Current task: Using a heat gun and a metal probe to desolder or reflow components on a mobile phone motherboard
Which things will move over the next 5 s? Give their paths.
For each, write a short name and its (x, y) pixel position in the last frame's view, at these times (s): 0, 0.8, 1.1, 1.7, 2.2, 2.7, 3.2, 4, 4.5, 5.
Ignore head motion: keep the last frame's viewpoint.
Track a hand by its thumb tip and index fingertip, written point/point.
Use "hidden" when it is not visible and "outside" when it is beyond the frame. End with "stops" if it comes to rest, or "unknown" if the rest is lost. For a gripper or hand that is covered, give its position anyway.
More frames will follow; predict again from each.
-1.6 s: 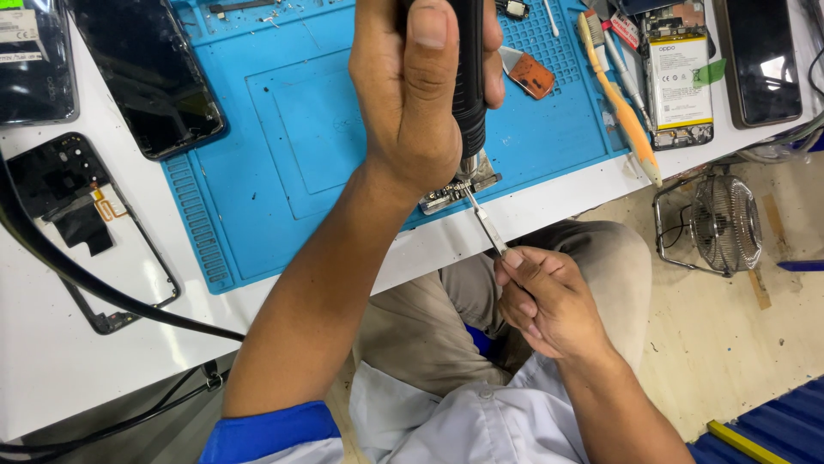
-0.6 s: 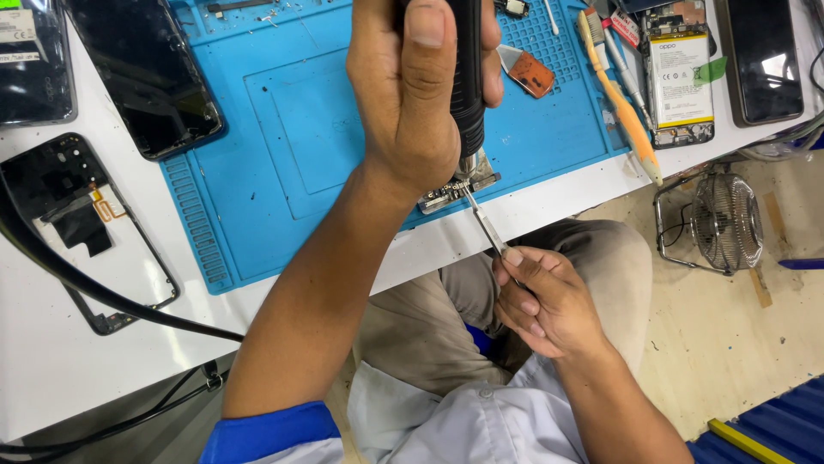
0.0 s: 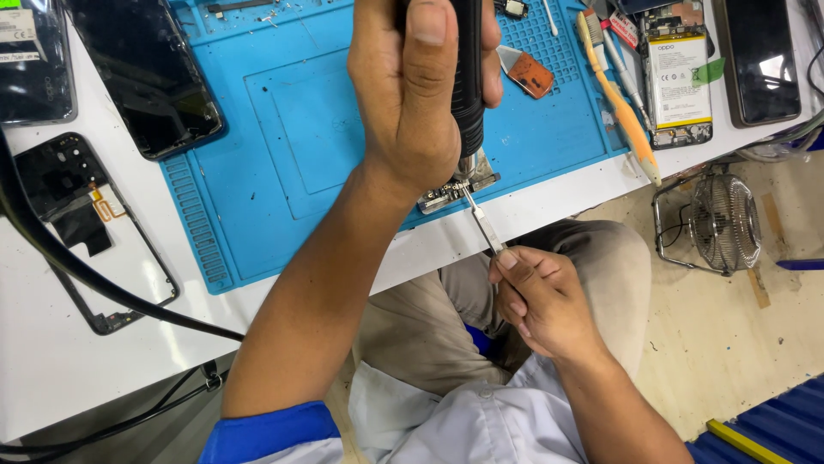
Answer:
left hand: (432, 7)/(465, 18) (429, 5)/(463, 15) (429, 8)/(463, 17) (431, 8)/(462, 13) (429, 5)/(459, 14) (429, 6)/(459, 11) outside stops
right hand: (505, 252)/(495, 283) (500, 256)/(490, 285) (498, 257)/(491, 286) (507, 252)/(494, 281) (512, 250)/(506, 283) (511, 249)/(498, 282) (511, 250)/(499, 281) (517, 250)/(512, 280) (520, 247)/(513, 276) (523, 247)/(511, 274)

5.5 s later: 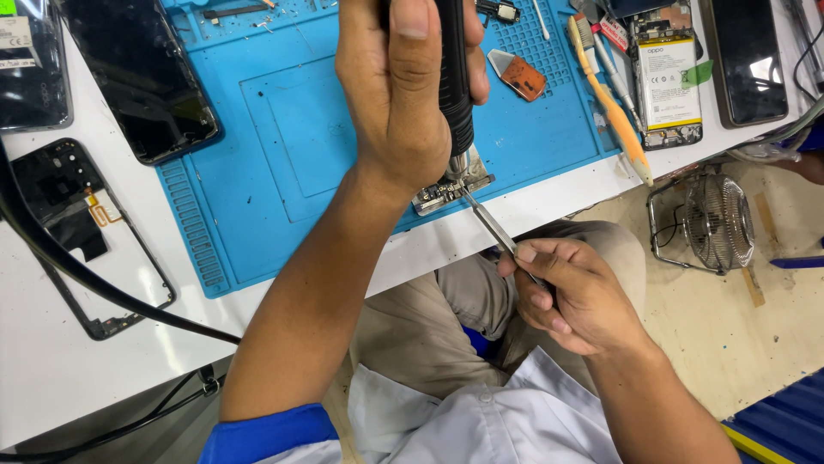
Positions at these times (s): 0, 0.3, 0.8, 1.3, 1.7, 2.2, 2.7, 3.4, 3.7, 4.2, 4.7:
right hand: (518, 250)/(504, 274) (518, 251)/(503, 275) (515, 253)/(502, 277) (515, 255)/(499, 278) (508, 257)/(490, 280) (505, 260)/(487, 280) (506, 258)/(487, 278) (513, 253)/(504, 278) (513, 254)/(505, 277) (510, 255)/(498, 278) (509, 253)/(498, 278)

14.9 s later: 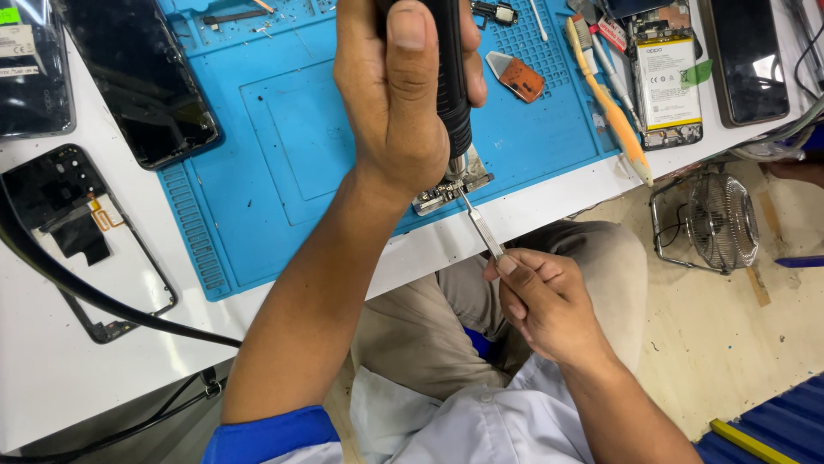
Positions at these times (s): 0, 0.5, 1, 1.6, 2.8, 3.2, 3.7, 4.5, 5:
metal tweezers: (485, 235) (485, 234) (484, 234) (486, 234) (480, 234) (480, 234) (479, 234) (496, 232) (501, 227)
right hand: (504, 256)/(486, 279) (502, 257)/(484, 277) (501, 256)/(481, 278) (503, 257)/(485, 280) (496, 258)/(478, 275) (494, 257)/(479, 277) (493, 256)/(479, 278) (516, 250)/(507, 279) (523, 243)/(516, 272)

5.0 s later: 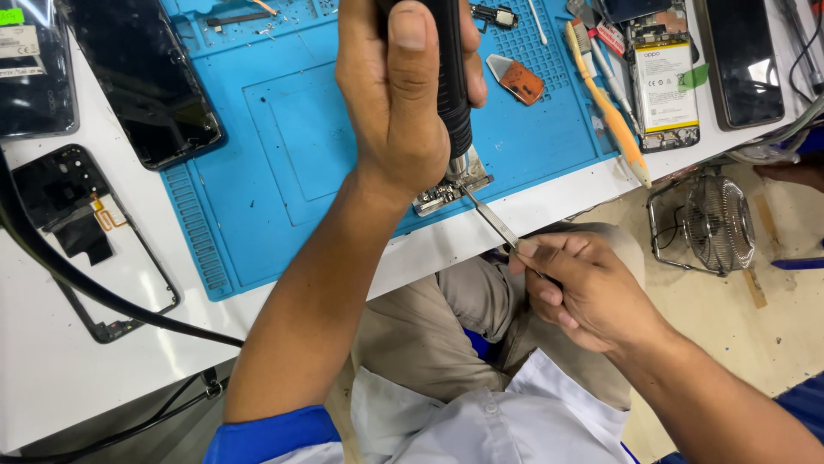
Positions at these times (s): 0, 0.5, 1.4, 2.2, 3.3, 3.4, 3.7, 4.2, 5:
black heat gun: (452, 77) (438, 77) (318, 28) hidden outside stops
metal tweezers: (502, 228) (516, 229) (537, 211) (593, 233) (583, 244) (580, 231) (576, 113) (563, 127) (563, 127)
left hand: (410, 14)/(443, 11) (393, 10)/outside outside outside (12, 255)/(75, 199) (102, 268)/(128, 236) (287, 292)/(253, 278) (379, 247)/(371, 241) (388, 238)/(382, 244)
right hand: (524, 244)/(517, 273) (540, 250)/(526, 276) (559, 233)/(538, 254) (603, 261)/(585, 269) (602, 276)/(581, 273) (605, 263)/(583, 247) (600, 144)/(613, 108) (604, 289)/(610, 270) (573, 283)/(614, 234)

